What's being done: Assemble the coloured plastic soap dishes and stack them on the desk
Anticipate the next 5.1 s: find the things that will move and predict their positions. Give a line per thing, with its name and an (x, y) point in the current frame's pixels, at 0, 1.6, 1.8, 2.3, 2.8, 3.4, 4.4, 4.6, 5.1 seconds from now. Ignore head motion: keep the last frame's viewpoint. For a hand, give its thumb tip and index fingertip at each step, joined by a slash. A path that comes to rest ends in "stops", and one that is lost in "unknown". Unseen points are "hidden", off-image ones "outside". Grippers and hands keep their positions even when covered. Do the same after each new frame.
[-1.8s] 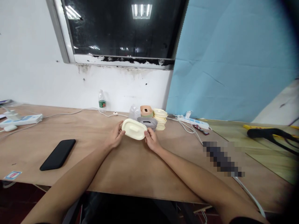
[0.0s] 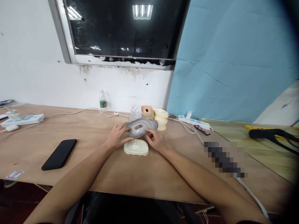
grey slotted soap dish tray: (138, 128) (139, 140) (139, 145) (138, 144) (137, 143) stops
clear soap dish lid: (135, 110) (135, 110) (135, 110) (135, 110) (136, 110) (140, 106) (137, 140) stops
right hand: (146, 136)/(145, 130) (145, 132)/(144, 135) (144, 134)/(143, 135) (142, 136)/(141, 135) (138, 113)/(139, 109) (144, 112)/(147, 112) (145, 133)/(143, 132) (144, 135)/(142, 135) (144, 136)/(142, 134)

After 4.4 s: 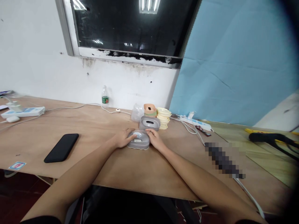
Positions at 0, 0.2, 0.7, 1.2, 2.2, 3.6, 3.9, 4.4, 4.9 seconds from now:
grey slotted soap dish tray: (139, 142) (139, 142) (138, 140) (117, 122) (103, 118) (101, 120) stops
clear soap dish lid: (139, 138) (138, 138) (138, 136) (117, 121) (103, 116) stops
cream soap dish base: (164, 111) (164, 111) (164, 111) (164, 111) (163, 112) (135, 142) stops
grey slotted soap dish tray: (150, 123) (150, 123) (150, 123) (150, 123) (150, 123) (150, 123) (151, 121) (142, 125) (138, 134)
left hand: (135, 135)/(135, 130) (134, 134)/(133, 130) (135, 134)/(135, 129) (117, 121)/(113, 121) (105, 121)/(98, 117) (128, 134)/(129, 132) (129, 134)/(129, 132) (132, 131)/(135, 121) (131, 128)/(131, 128)
right hand: (147, 131)/(145, 130) (146, 133)/(144, 133) (146, 134)/(144, 132) (144, 137)/(143, 133) (163, 115)/(164, 112) (152, 129)/(152, 126) (153, 129)/(154, 127) (147, 134)/(148, 130) (148, 135)/(151, 137)

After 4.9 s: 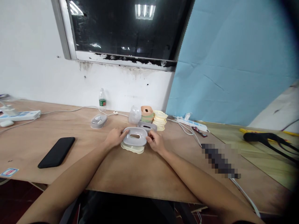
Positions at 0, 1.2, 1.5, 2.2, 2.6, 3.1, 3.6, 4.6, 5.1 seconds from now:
grey slotted soap dish tray: (99, 123) (99, 123) (99, 123) (99, 123) (99, 123) (99, 123) (99, 123) (95, 121) (90, 122)
clear soap dish lid: (99, 119) (99, 119) (99, 119) (99, 119) (99, 119) (99, 119) (99, 119) (95, 119) (90, 119)
cream soap dish base: (133, 148) (133, 148) (133, 148) (133, 148) (133, 148) (126, 143) hidden hidden hidden
grey slotted soap dish tray: (135, 136) (131, 140) (131, 140) (131, 140) (131, 140) (127, 137) (119, 128) (110, 122) (105, 122)
clear soap dish lid: (135, 111) (134, 112) (133, 117) (131, 134) (131, 137) (127, 134) (119, 126) (110, 120) (105, 119)
left hand: (128, 131)/(128, 130) (125, 133)/(124, 132) (125, 128)/(123, 125) (126, 128)/(121, 135) (126, 130)/(120, 140) (120, 127)/(117, 126) (116, 125)/(117, 124) (111, 125)/(107, 120) (107, 124)/(102, 119)
right hand: (145, 137)/(148, 139) (136, 114)/(137, 107) unknown

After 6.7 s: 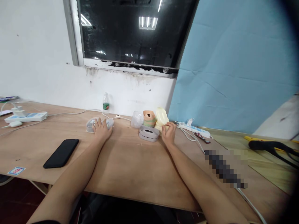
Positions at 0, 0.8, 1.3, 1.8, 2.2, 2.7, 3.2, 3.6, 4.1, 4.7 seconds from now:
cream soap dish base: (162, 116) (137, 131) (135, 146) (136, 149) stops
grey slotted soap dish tray: (149, 132) (149, 132) (149, 132) (148, 131) (141, 130) (140, 140) (136, 146) stops
clear soap dish lid: (137, 116) (137, 116) (137, 116) (137, 116) (137, 116) (137, 116) (137, 116) (137, 117) (137, 132) (135, 142)
left hand: (112, 126)/(106, 120) (127, 132)/(126, 129) (129, 141)/(130, 141) (128, 135)/(128, 136) (130, 136)/(129, 124) (132, 136)/(132, 129) (128, 141)/(129, 137) (130, 138)/(127, 133) (129, 132)/(129, 127) (130, 137)/(129, 137)
right hand: (163, 127)/(165, 125) (146, 139)/(146, 138) (147, 139)/(151, 144) (150, 137)/(153, 135) (146, 139)/(149, 135) (150, 135)/(148, 137) (144, 129)/(144, 129) (136, 122)/(137, 116) (147, 135)/(147, 129) (141, 138)/(140, 140)

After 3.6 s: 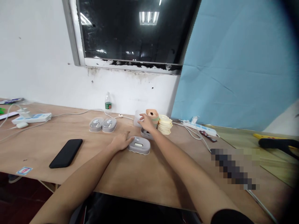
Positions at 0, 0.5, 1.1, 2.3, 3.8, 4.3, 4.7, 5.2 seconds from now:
grey slotted soap dish tray: (139, 145) (139, 145) (139, 145) (138, 143) (96, 116) (97, 119) (100, 120) (100, 119)
clear soap dish lid: (139, 116) (140, 132) (138, 141) (138, 139) (95, 114) (97, 115) (100, 116) (99, 116)
left hand: (133, 137)/(130, 132) (132, 132)/(132, 126) (133, 136)/(132, 136) (135, 151)/(135, 133) (100, 121)/(89, 113) (102, 122)/(87, 116) (103, 124)/(92, 115) (106, 124)/(88, 116)
right hand: (138, 121)/(139, 115) (151, 134)/(150, 128) (144, 137)/(143, 139) (147, 133)/(145, 137) (145, 135)/(144, 135) (144, 137)/(143, 136) stops

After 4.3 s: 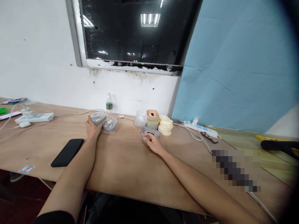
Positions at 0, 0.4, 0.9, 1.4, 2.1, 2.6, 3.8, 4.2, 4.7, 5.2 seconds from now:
cream soap dish base: (166, 120) (166, 120) (166, 120) (166, 120) (166, 120) (169, 120) (171, 115) (172, 114) (143, 126) (141, 134)
left hand: (104, 123)/(88, 116) (104, 125)/(93, 115) (107, 125)/(89, 116) (107, 123)/(90, 117) (131, 136)/(130, 130) (128, 138)/(126, 131) (129, 139)/(126, 133) (129, 139)/(127, 134) (130, 134)/(126, 121) (131, 132)/(127, 138)
right hand: (144, 138)/(144, 137) (144, 139)/(144, 137) (144, 138)/(143, 137) (153, 133)/(152, 132) (170, 125)/(170, 120) (169, 126)/(169, 124) (169, 125)/(171, 126) (171, 125)/(173, 125) (151, 137)/(151, 134) (150, 136)/(154, 141)

